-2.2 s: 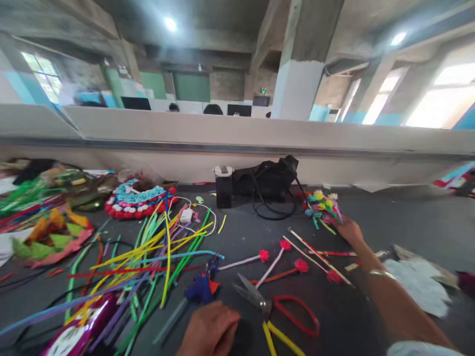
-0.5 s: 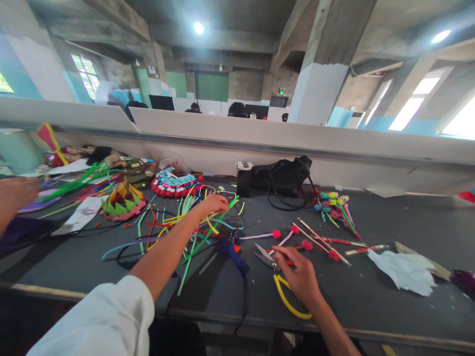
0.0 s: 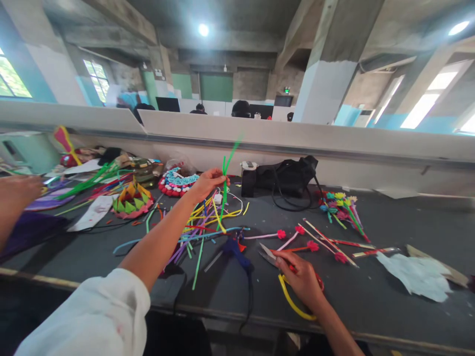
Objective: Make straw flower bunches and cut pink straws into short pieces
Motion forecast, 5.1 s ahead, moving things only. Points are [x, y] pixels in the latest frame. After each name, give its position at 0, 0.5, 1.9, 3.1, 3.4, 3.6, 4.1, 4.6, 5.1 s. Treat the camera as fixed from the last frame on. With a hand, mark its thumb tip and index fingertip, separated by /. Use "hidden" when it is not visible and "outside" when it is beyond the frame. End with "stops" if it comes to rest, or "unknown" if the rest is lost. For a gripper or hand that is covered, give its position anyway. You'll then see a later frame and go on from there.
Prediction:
pair of green pipe cleaners: [225, 186] [218, 199] [241, 236] [330, 238] [328, 237] [331, 239] [318, 237] [300, 244] [302, 242]
bunch of red flowers with pink and orange stems: [286, 240] [286, 240] [286, 240] [286, 240] [295, 238] [300, 239] [253, 207] [248, 206] [256, 217]
left hand: [227, 178]/[224, 176] [223, 195]/[220, 186] [242, 214]/[245, 219] [268, 230]/[270, 230] [293, 236]/[288, 236] [298, 250]/[294, 245] [262, 212]/[262, 215] [252, 213]/[256, 214] [255, 217]/[257, 224]
right hand: [279, 260]/[272, 255] [277, 263]/[271, 259] [248, 274]/[248, 291] [336, 274]/[326, 277] [336, 276]/[326, 278] [336, 276]/[326, 280] [328, 269]/[322, 274] [277, 224]/[275, 222] [261, 212]/[258, 218]

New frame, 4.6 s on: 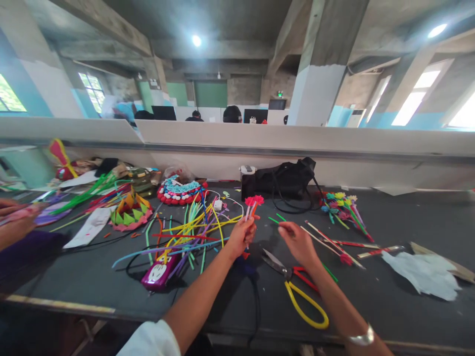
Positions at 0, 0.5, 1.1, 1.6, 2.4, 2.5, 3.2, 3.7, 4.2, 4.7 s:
bunch of red flowers with pink and orange stems: [251, 212] [258, 219] [255, 224] [253, 225] [255, 225] [256, 225] [256, 225] [261, 227] stops
left hand: [255, 219]/[259, 220] [258, 223]/[261, 230] [254, 220]/[260, 222] [254, 221]/[258, 222] [255, 222]/[256, 229] [256, 222]/[256, 229] [256, 226]/[257, 233] [258, 228]/[262, 233] [261, 228]/[259, 231] [261, 227]/[259, 230]
right hand: [281, 229]/[279, 226] [264, 218]/[261, 224] [256, 228]/[255, 233] [259, 224]/[255, 228] [261, 222]/[258, 231] [260, 223]/[258, 231] [260, 224]/[257, 231] [261, 224]/[258, 229] [260, 224]/[257, 225] [261, 224]/[256, 222]

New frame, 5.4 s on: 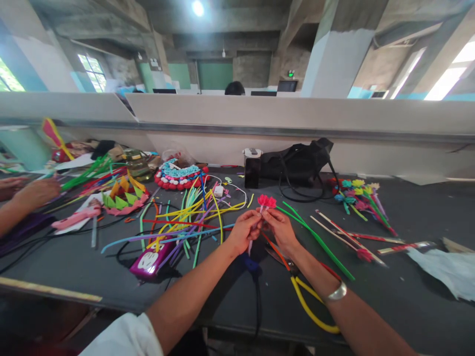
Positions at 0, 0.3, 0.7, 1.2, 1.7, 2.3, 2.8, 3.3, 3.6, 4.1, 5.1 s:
bunch of red flowers with pink and orange stems: [261, 216] [256, 214] [256, 212] [252, 211] [256, 212] [257, 213] [257, 213] stops
left hand: [262, 216]/[259, 220] [258, 212]/[256, 215] [259, 212]/[257, 213] [256, 211]/[253, 209] [258, 214]/[257, 213] [258, 215]/[256, 215] [257, 214]/[254, 214] [255, 212]/[255, 213] stops

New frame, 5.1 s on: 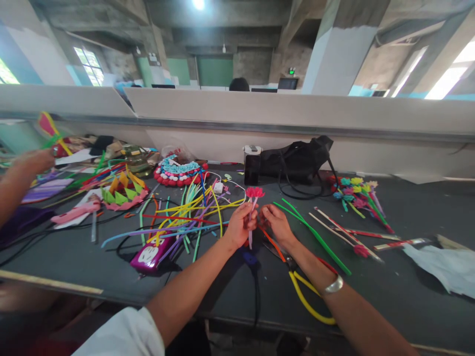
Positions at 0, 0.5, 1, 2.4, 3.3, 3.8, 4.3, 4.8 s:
bunch of red flowers with pink and orange stems: [252, 209] [253, 210] [252, 210] [251, 210] [252, 210] [250, 208] [252, 208] [266, 203]
left hand: [253, 206]/[256, 208] [255, 207]/[259, 208] [254, 207]/[258, 207] [256, 209]/[256, 209] [255, 209]/[257, 209] [252, 206]/[253, 206] [256, 208]/[257, 208] [249, 206]/[248, 203]
right hand: [262, 209]/[262, 215] [258, 213]/[256, 210] [263, 209]/[264, 214] [259, 212]/[258, 218] [262, 209]/[262, 217] [259, 212]/[255, 213] [254, 216]/[252, 218] [264, 210]/[260, 211]

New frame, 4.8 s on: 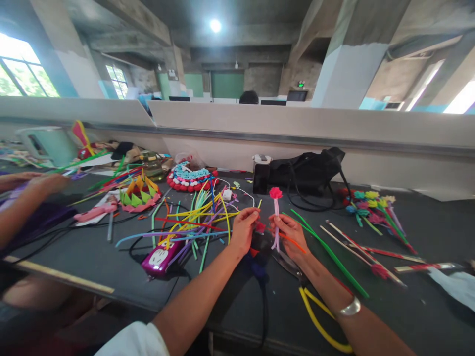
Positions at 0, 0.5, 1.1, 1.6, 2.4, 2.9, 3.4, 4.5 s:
bunch of red flowers with pink and orange stems: [277, 213] [279, 212] [281, 212] [316, 198] outside outside outside outside
left hand: [260, 214]/[259, 211] [271, 225]/[271, 214] [275, 231]/[275, 228] [267, 225]/[271, 227] [271, 353]/[273, 354] outside outside outside
right hand: [275, 219]/[271, 220] [279, 218]/[275, 218] [279, 218]/[276, 218] [313, 204]/[306, 205] outside outside outside outside

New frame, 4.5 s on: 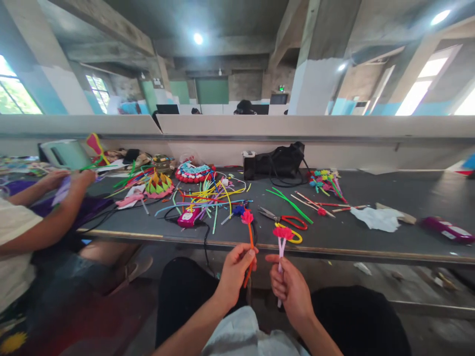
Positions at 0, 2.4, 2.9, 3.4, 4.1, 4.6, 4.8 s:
bunch of red flowers with pink and orange stems: [281, 249] [229, 184] [244, 176] stops
red flower with pale stem: [313, 207] [313, 207] [300, 200] [254, 193] [251, 184] [252, 180] [252, 180]
left hand: [256, 250]/[258, 253] [232, 191]/[230, 195] [245, 181]/[244, 185] stops
right hand: [280, 257]/[269, 261] [309, 203]/[308, 209] [308, 200]/[306, 203] [263, 187]/[260, 188] [254, 180]/[251, 179] unknown

